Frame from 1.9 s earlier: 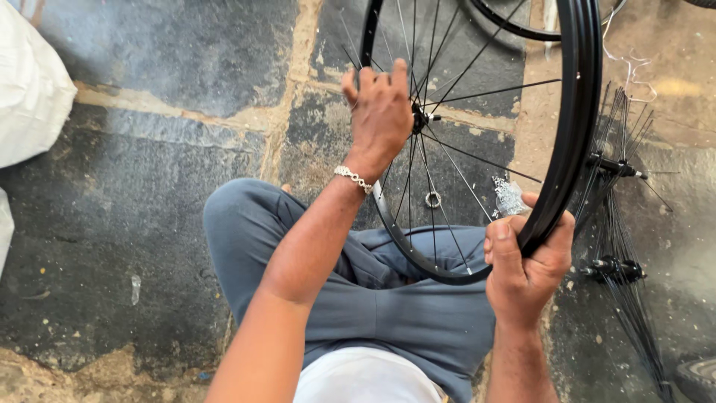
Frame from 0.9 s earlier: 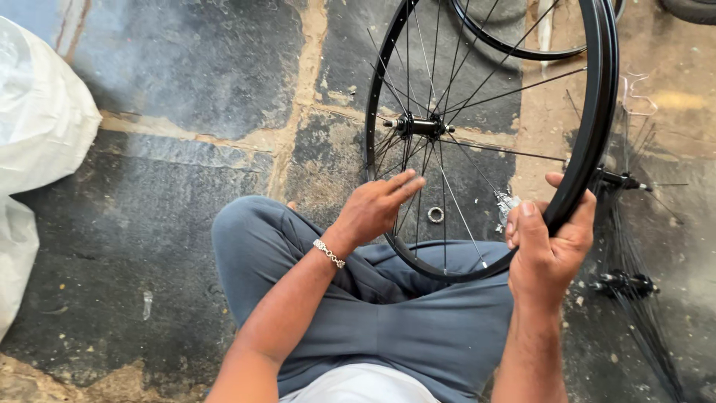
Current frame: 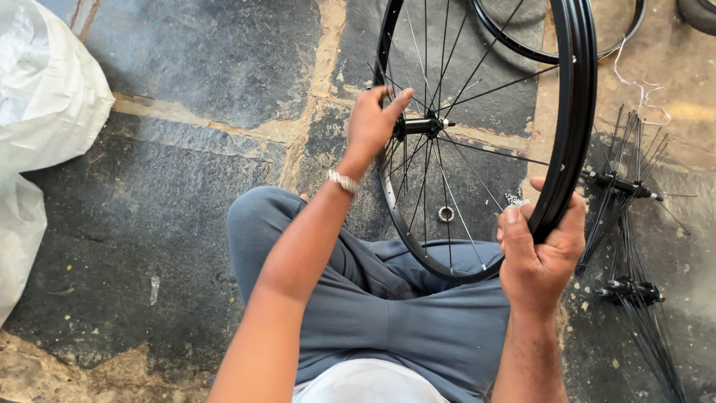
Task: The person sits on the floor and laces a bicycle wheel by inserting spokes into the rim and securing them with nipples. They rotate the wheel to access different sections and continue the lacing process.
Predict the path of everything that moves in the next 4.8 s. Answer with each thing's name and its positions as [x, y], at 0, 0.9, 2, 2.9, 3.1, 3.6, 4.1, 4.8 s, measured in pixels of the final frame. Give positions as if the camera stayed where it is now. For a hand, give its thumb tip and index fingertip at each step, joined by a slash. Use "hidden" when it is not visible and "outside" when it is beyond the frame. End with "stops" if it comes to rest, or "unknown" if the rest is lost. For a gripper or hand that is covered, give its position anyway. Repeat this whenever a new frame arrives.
black spoked bicycle wheel: [453, 125] [461, 125] [463, 130] [447, 134] [451, 134] [463, 136] [459, 134] [444, 137]
left hand: [415, 81]/[399, 84] [397, 209]/[404, 198] [404, 166]/[405, 151] [388, 154]/[397, 145] [388, 155]/[398, 146] [396, 152]/[406, 149] [397, 157]/[410, 153] [395, 157]/[389, 147]
right hand: [513, 209]/[535, 190] [525, 205]/[547, 189] [516, 215]/[538, 201] [476, 232]/[497, 212] [481, 232]/[503, 213] [493, 229]/[514, 210] [492, 227]/[510, 213] [476, 252]/[470, 248]

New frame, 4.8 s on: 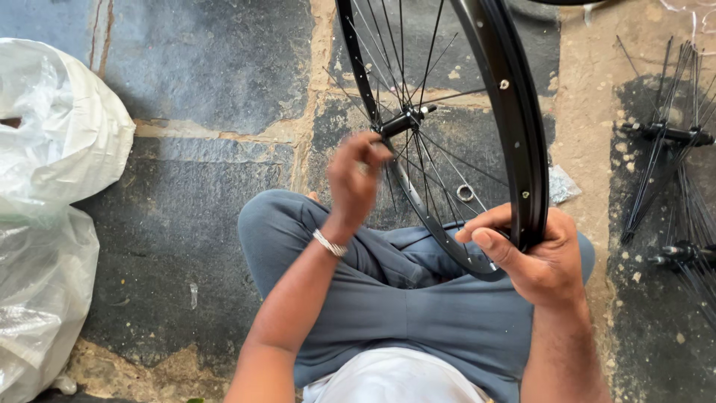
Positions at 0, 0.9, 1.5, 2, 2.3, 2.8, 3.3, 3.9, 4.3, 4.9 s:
black spoked bicycle wheel: [431, 116] [430, 110] [428, 97] [458, 79] [473, 75] [477, 71] [470, 73] [458, 75] [456, 74] [452, 80]
left hand: [388, 143]/[381, 134] [375, 115]/[377, 108] [441, 127]/[429, 91] [488, 86]/[498, 56] [505, 107]/[512, 88] [512, 125]/[525, 105] [508, 126]/[519, 110] [506, 126]/[511, 111] [507, 128]/[512, 111] [511, 119]/[513, 106]
right hand: [479, 236]/[473, 232] [474, 230]/[462, 212] [476, 159]/[473, 132] [550, 133]/[564, 91] [588, 114]/[605, 75] [597, 119]/[607, 76] [590, 119]/[599, 76] [581, 122]/[589, 77] [581, 122]/[591, 80] [575, 133]/[585, 94]

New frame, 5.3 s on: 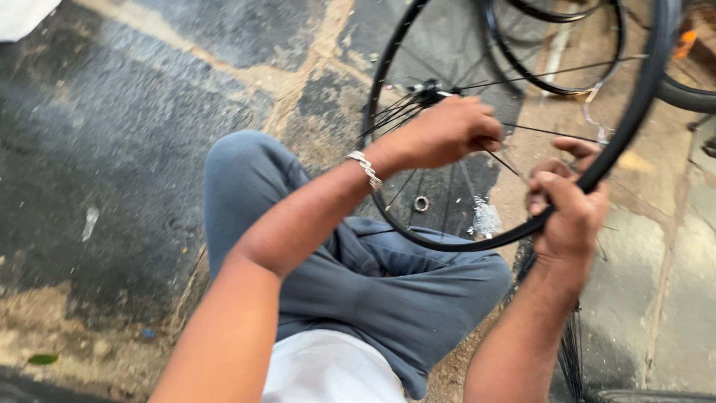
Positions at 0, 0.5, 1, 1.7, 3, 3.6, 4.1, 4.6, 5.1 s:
black spoked bicycle wheel: [492, 103] [483, 103] [468, 123] [486, 148] [473, 137] [480, 130] [472, 132] [468, 132] [479, 134]
left hand: [497, 149]/[494, 144] [518, 137]/[524, 140] [496, 150]/[530, 140] [548, 175]/[534, 158] [570, 187]/[555, 162] [486, 190]/[535, 158] [518, 209]/[508, 195] [528, 223]/[505, 209] [555, 220]/[545, 206]
right hand: [544, 176]/[561, 145] [515, 190]/[528, 159] [473, 215]/[490, 188] [482, 236]/[491, 217] [456, 266]/[491, 255] [490, 241]/[527, 227] [505, 252]/[555, 219] [520, 255]/[574, 216] [543, 244]/[609, 212]

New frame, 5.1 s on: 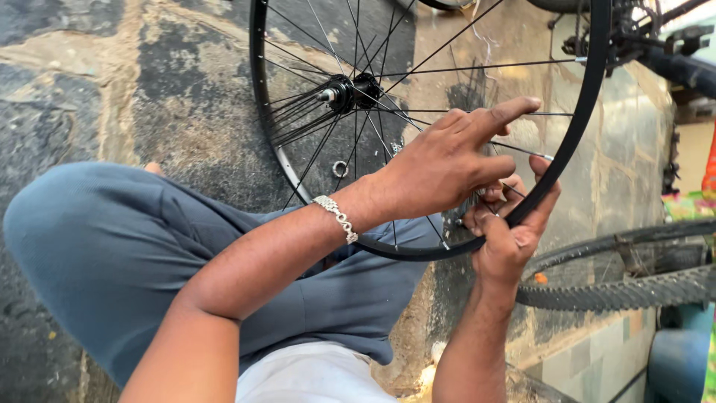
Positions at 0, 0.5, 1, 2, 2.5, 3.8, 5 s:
black spoked bicycle wheel: [397, 95] [405, 97] [408, 102] [410, 102] [410, 104] [373, 131] [387, 88]
left hand: [495, 189]/[484, 177] [510, 186]/[517, 169] [510, 184]/[544, 161] [522, 178]/[545, 157] [519, 182]/[542, 158] [343, 201]/[291, 212] [383, 219]/[365, 205]
right hand: [482, 208]/[537, 166] [494, 211]/[545, 167] [496, 218]/[548, 173] [506, 221]/[553, 180] [509, 226]/[533, 201] [362, 317]/[395, 244] [382, 134]/[390, 126]

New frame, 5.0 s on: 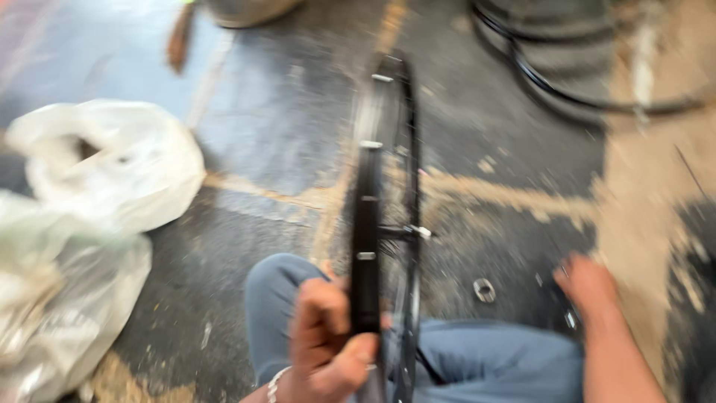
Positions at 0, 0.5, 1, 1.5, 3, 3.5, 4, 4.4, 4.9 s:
black spoked bicycle wheel: [386, 229] [381, 236] [386, 238] [394, 253] [366, 262] [359, 260] [359, 257] [360, 256] [354, 259]
small silver spoke nipple: hidden hidden hidden [596, 284] [420, 311] [411, 309] [424, 304] [427, 303] [404, 303]
left hand: [367, 340]/[340, 320] [392, 318]/[364, 302] [399, 319]/[370, 306] [410, 329]/[383, 297] [435, 343]/[397, 294] [429, 342]/[395, 294] [434, 344]/[400, 294] [435, 345]/[404, 295] [431, 338]/[405, 285]
right hand: [544, 262]/[560, 253] [536, 268]/[552, 240] [540, 263]/[561, 250] [591, 271]/[585, 262] [422, 333]/[439, 309] [416, 330]/[429, 308] [430, 321]/[443, 298] [433, 321]/[444, 296] [408, 315]/[418, 295]

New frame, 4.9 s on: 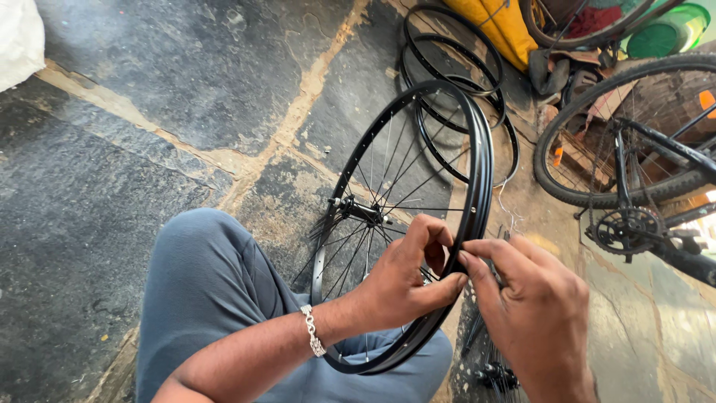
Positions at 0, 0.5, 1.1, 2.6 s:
left hand: [456, 278]/[446, 242] [449, 246]/[451, 234] [431, 262]/[440, 253] [424, 246]/[423, 245]
right hand: [467, 256]/[473, 245] [466, 254]/[473, 243] [451, 264]/[454, 251] [453, 253]/[460, 243]

